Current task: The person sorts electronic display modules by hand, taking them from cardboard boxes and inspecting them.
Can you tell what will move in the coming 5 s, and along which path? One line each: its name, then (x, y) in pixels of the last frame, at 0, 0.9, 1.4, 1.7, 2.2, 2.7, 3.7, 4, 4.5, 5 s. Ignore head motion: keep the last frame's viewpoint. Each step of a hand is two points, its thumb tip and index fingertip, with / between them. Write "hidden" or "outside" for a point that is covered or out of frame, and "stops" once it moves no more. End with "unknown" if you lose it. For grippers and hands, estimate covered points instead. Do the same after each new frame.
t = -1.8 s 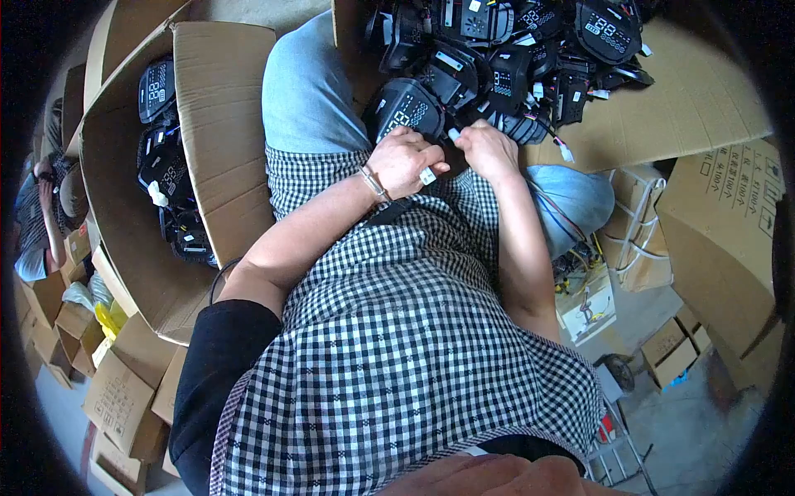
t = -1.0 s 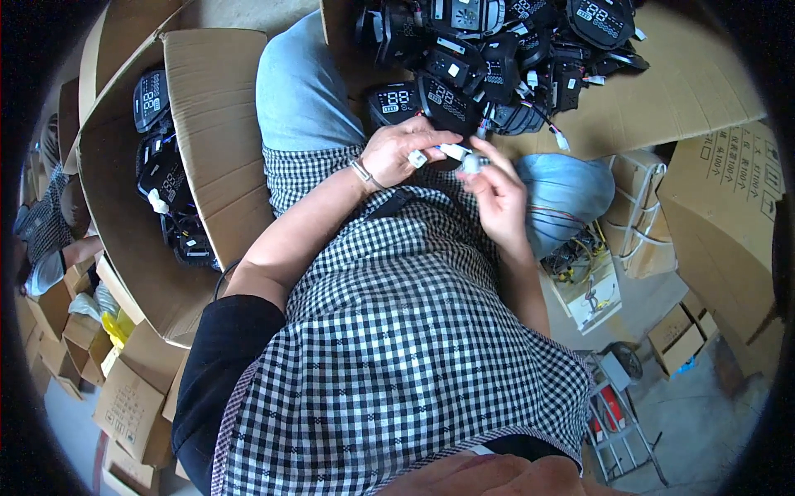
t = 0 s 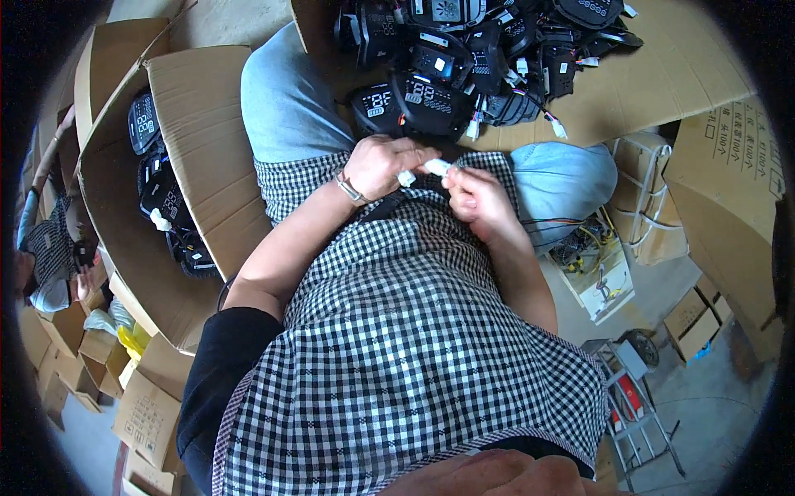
white test plug with coloured wires: (443, 169) (466, 123) (431, 161) (429, 165) (459, 122) (464, 151) (500, 159) (574, 169) (498, 129) (473, 74)
bunch of black display modules: (407, 108) (407, 97) (406, 98) (406, 96) (403, 92) (401, 97) (414, 103) (436, 100) (430, 98) (426, 128)
left hand: (415, 166)/(436, 154) (420, 158)/(421, 150) (418, 158)/(424, 147) (409, 164)/(423, 154) (421, 151)/(423, 144) (442, 164)/(463, 133) (480, 171)/(493, 146) (446, 131)/(449, 120) (439, 141)/(449, 122) (411, 115)/(403, 97)
right hand: (454, 169)/(445, 185) (469, 127)/(471, 133) (435, 161)/(434, 177) (434, 169)/(433, 181) (464, 121)/(468, 129) (482, 136)/(466, 136) (503, 172)/(499, 170) (578, 182)/(573, 188) (500, 147)/(496, 143) (479, 80)/(478, 81)

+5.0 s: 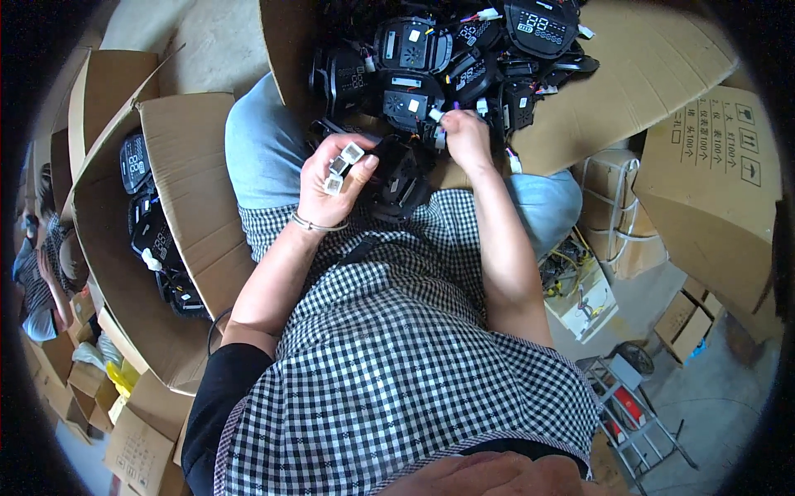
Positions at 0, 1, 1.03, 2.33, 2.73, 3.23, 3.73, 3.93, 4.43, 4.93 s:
white test plug with coloured wires: (437, 115) (443, 208) (441, 210) (435, 124) (447, 123) (455, 196) (495, 219) (483, 219) (473, 219) (498, 162)
bunch of black display modules: (391, 174) (408, 161) (410, 160) (131, 232) (164, 204) hidden hidden hidden hidden hidden
bunch of black display modules: hidden hidden hidden hidden hidden (457, 121) (466, 135) (466, 141) (460, 151) (416, 140)
left hand: (377, 162)/(369, 146) (430, 210)/(434, 196) (427, 211)/(432, 197) (112, 233)/(101, 235) (175, 190)/(147, 182) (446, 189)/(471, 172) (471, 202)/(470, 197) (471, 202)/(468, 198) (463, 213)/(455, 206) (428, 82)/(426, 79)
right hand: (443, 121)/(442, 121) (454, 217)/(457, 221) (448, 219)/(450, 224) (444, 132)/(447, 131) (452, 129)/(452, 128) (464, 192)/(453, 191) (502, 226)/(501, 227) (491, 228)/(490, 230) (484, 221)/(483, 221) (506, 170)/(510, 170)

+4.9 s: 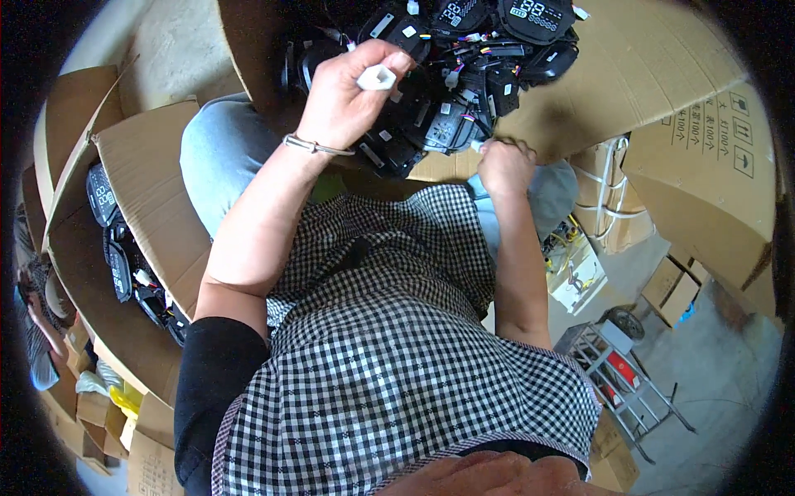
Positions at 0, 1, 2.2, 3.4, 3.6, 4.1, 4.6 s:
white test plug with coloured wires: (477, 146) (432, 166) (454, 74) (394, 176) (389, 179) (373, 181) (442, 48)
bunch of black display modules: (397, 130) (395, 122) (375, 153) (390, 141) (390, 145) (391, 148) (392, 140)
left hand: (406, 72)/(404, 69) (405, 164)/(418, 153) (394, 128)/(403, 117) (365, 175)/(371, 168) (367, 171)/(371, 166) (363, 171)/(372, 163) (381, 186)/(396, 172)
right hand: (485, 153)/(490, 152) (443, 172)/(441, 174) (452, 85)/(440, 85) (410, 185)/(409, 181) (406, 187)/(406, 185) (378, 189)/(382, 192) (439, 54)/(430, 56)

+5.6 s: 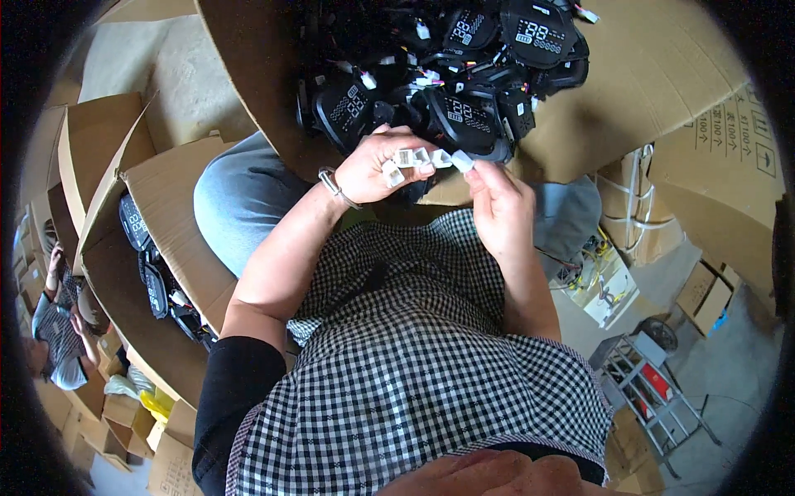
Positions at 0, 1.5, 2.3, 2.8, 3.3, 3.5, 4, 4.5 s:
white test plug with coloured wires: (462, 161) (467, 152) (479, 162) (438, 158) (403, 160) (409, 158) (404, 163) (434, 122)
bunch of black display modules: (441, 134) (149, 260) hidden hidden hidden hidden hidden hidden
bunch of black display modules: hidden (439, 83) (430, 78) (403, 92) (407, 100) (408, 100) (411, 101) (402, 104)
left hand: (431, 172)/(432, 158) (182, 242)/(154, 233) (437, 119)/(423, 110) (388, 130)/(384, 120) (390, 136)/(394, 132) (393, 140)/(391, 132) (381, 157)/(386, 123) (403, 75)/(405, 70)
right hand: (467, 178)/(465, 174) (476, 164)/(479, 159) (485, 174)/(492, 175) (445, 169)/(450, 168) (406, 169)/(412, 172) (409, 166)/(405, 174) (406, 172)/(404, 178) (434, 131)/(431, 131)

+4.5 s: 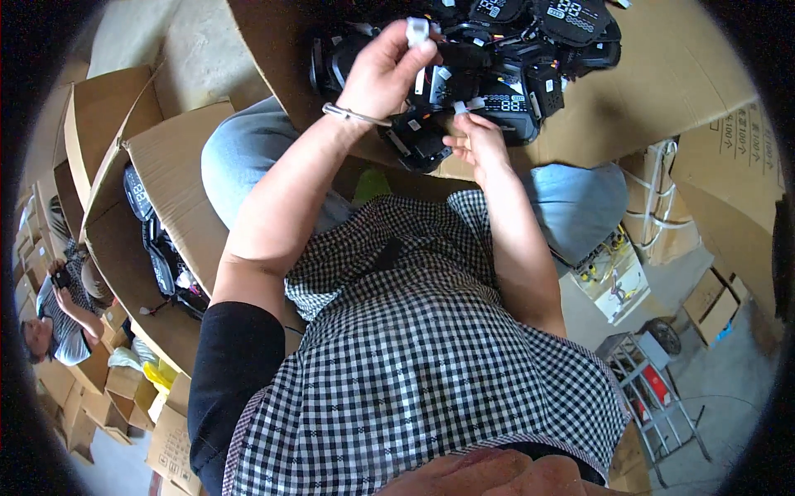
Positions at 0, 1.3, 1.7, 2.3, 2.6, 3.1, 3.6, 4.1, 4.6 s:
white test plug with coloured wires: (461, 109) (469, 178) (441, 191) (453, 121) (450, 149) (444, 199) (486, 94) (465, 96) (501, 130)
bunch of black display modules: (432, 89) (448, 120) (430, 133) (416, 117) (426, 126) (448, 143) (431, 144) (436, 130) (448, 126)
left hand: (435, 58)/(436, 53) (453, 193)/(458, 175) (433, 207)/(427, 190) (435, 175)/(447, 155) (447, 177)/(462, 158) (433, 206)/(444, 188) (430, 210)/(422, 190) (446, 190)/(444, 174) (445, 149)/(438, 137)
right hand: (461, 119)/(457, 118) (488, 196)/(486, 193) (467, 189)/(463, 191) (465, 134)/(462, 131) (447, 188)/(446, 181) (457, 206)/(458, 210) (494, 108)/(493, 109) (480, 106)/(481, 108) (515, 153)/(518, 135)

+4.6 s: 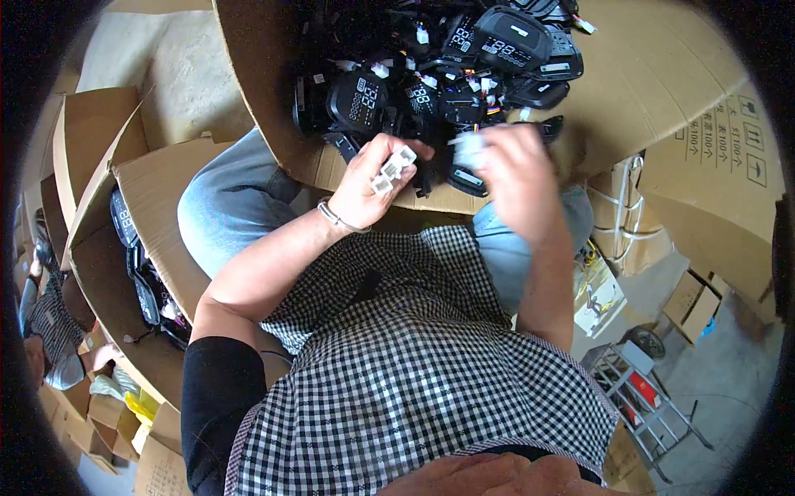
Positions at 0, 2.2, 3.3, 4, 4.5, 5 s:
white test plug with coloured wires: (465, 149) (459, 193) hidden (424, 145) (418, 143) (403, 181)
bunch of black display modules: (416, 146) (430, 143) (401, 162) (170, 301) hidden hidden
black display module: hidden hidden hidden (358, 118) (358, 118) (386, 147)
left hand: (413, 168)/(407, 157) (416, 185)/(421, 175) (394, 156)/(390, 124) (183, 258)/(166, 262) (288, 174)/(270, 145) (361, 122)/(351, 104)
right hand: (479, 169)/(480, 153) (475, 205)/(473, 192) (459, 156)/(459, 154) (428, 152)/(428, 150) (414, 150)/(417, 147) (414, 181)/(414, 169)

